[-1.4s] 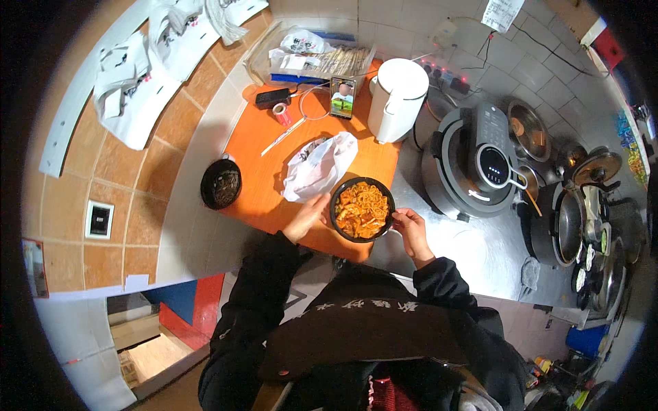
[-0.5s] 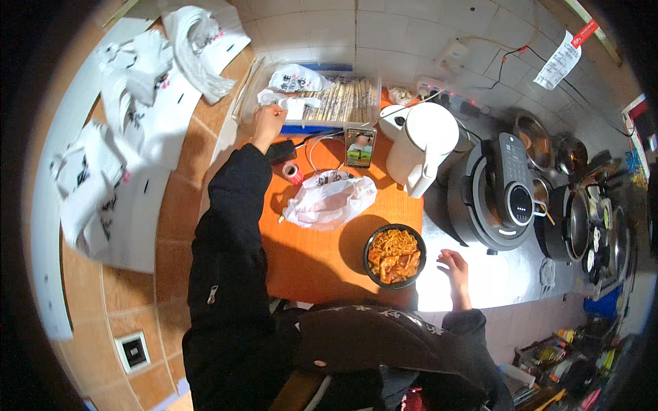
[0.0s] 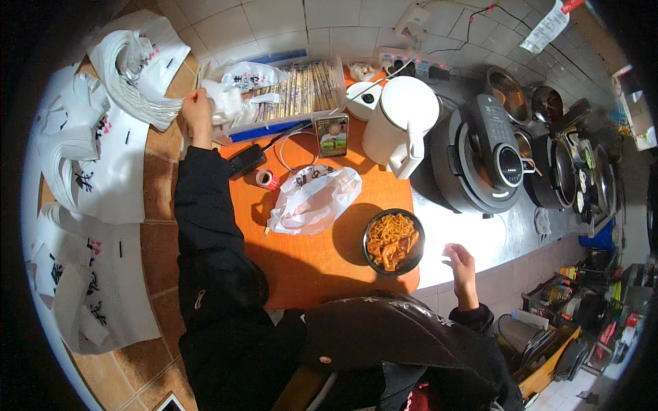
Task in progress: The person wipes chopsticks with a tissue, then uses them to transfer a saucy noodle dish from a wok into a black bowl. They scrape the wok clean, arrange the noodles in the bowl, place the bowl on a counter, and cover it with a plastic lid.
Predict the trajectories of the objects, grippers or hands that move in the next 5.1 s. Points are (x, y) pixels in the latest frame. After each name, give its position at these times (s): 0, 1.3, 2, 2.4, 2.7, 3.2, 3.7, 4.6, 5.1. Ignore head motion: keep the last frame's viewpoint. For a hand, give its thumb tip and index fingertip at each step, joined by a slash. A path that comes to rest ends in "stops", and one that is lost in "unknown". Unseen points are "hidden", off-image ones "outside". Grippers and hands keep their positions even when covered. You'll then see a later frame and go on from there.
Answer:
white tissue: (220, 100) (417, 293) (425, 234) (423, 216) (416, 219) (414, 220) (418, 254) (420, 251) (433, 253)
left hand: (205, 90)/(206, 94) (413, 295)/(418, 280) (349, 238)/(347, 232) (352, 240)/(352, 235) (352, 238)/(354, 233) (352, 235)/(354, 235) (352, 236)/(354, 238) (338, 244)/(345, 247) (335, 246)/(341, 248)
right hand: (450, 249)/(445, 248) (420, 287)/(412, 286) (429, 237)/(430, 227) (425, 220)/(424, 211) (420, 221)/(418, 217) (415, 222)/(415, 219) (422, 251)/(420, 250) (418, 253)/(420, 248) (440, 252)/(439, 247)

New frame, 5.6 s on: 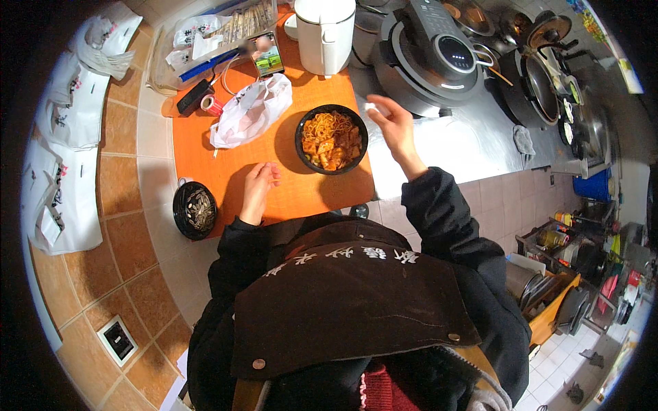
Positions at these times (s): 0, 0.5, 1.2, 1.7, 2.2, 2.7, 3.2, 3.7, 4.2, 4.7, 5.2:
white tissue: (370, 108) (389, 128) (419, 162) (417, 322) hidden hidden hidden hidden hidden hidden hidden
clear plastic lid: (465, 142) (465, 142) (465, 142) (465, 142) (465, 142) (465, 142) (465, 142) (465, 142) (465, 142) (477, 168) (387, 135)
left hand: (268, 164)/(275, 166) (256, 172)/(262, 173) (280, 143)/(285, 144) (423, 233)/(421, 233) (437, 261)/(431, 262) (400, 285)/(398, 279) (368, 294)/(369, 286) (290, 221)/(285, 227) (286, 206)/(287, 200) (331, 235)/(332, 232) (316, 216)/(318, 219)
right hand: (371, 111)/(369, 103) (309, 115)/(306, 113) (430, 169)/(425, 161) (418, 329)/(418, 325) (449, 352)/(455, 341) (479, 306)/(474, 299) (404, 319)/(392, 308) (430, 225)/(439, 211) (464, 172)/(460, 178) (487, 189)/(483, 187) (401, 134)/(403, 127)

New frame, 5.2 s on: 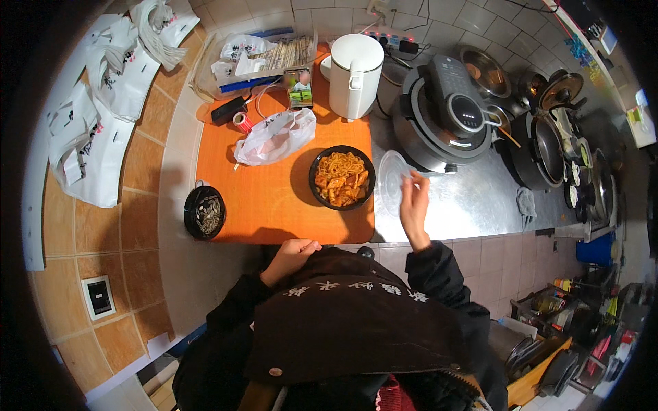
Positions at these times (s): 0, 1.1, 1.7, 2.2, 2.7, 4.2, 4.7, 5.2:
black bowl of noodles: (341, 178) (341, 178) (341, 178) (341, 178) (338, 189) stops
clear plastic lid: (394, 183) (343, 177) (342, 179) (342, 179) (339, 190) stops
small roll of clear tape: (199, 184) (199, 184) (199, 184) (199, 184) (199, 184) (199, 184) (203, 175) (206, 165)
left hand: (315, 244)/(316, 248) (302, 201)/(304, 198) (334, 166)/(334, 147) (333, 165)/(334, 148) (334, 174)/(337, 155) (264, 179)/(262, 169) (211, 178)/(202, 175) (210, 167)/(206, 162)
right hand: (406, 183)/(409, 177) (326, 209)/(327, 193) (350, 180)/(367, 157) (348, 183)/(367, 158) (344, 204)/(368, 177) (326, 211)/(324, 183) (308, 201)/(309, 179) (320, 184)/(325, 160)

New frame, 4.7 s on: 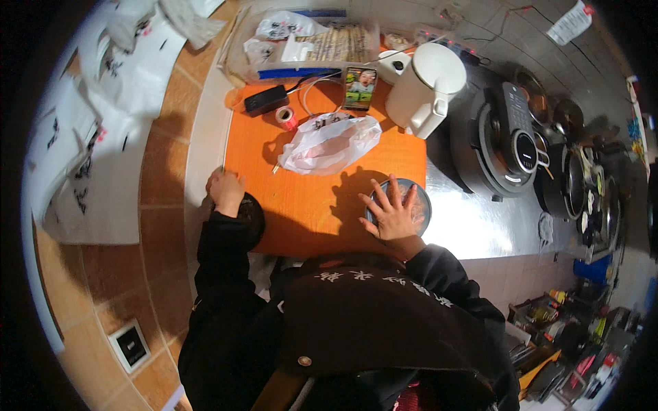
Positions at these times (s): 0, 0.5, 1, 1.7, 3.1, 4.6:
small roll of clear tape: (234, 176) (239, 165) (391, 219) (426, 237) (408, 240) (423, 178)
left hand: (242, 177)/(230, 173) (242, 166)/(237, 159) (388, 220)/(395, 194) (408, 234)/(408, 225) (391, 226)/(395, 213) (347, 197)/(352, 194)
right hand: (362, 219)/(364, 195) (377, 202)/(384, 177) (386, 212)/(381, 194) (427, 218)/(408, 218) (412, 228)/(401, 227) (424, 172)/(417, 170)

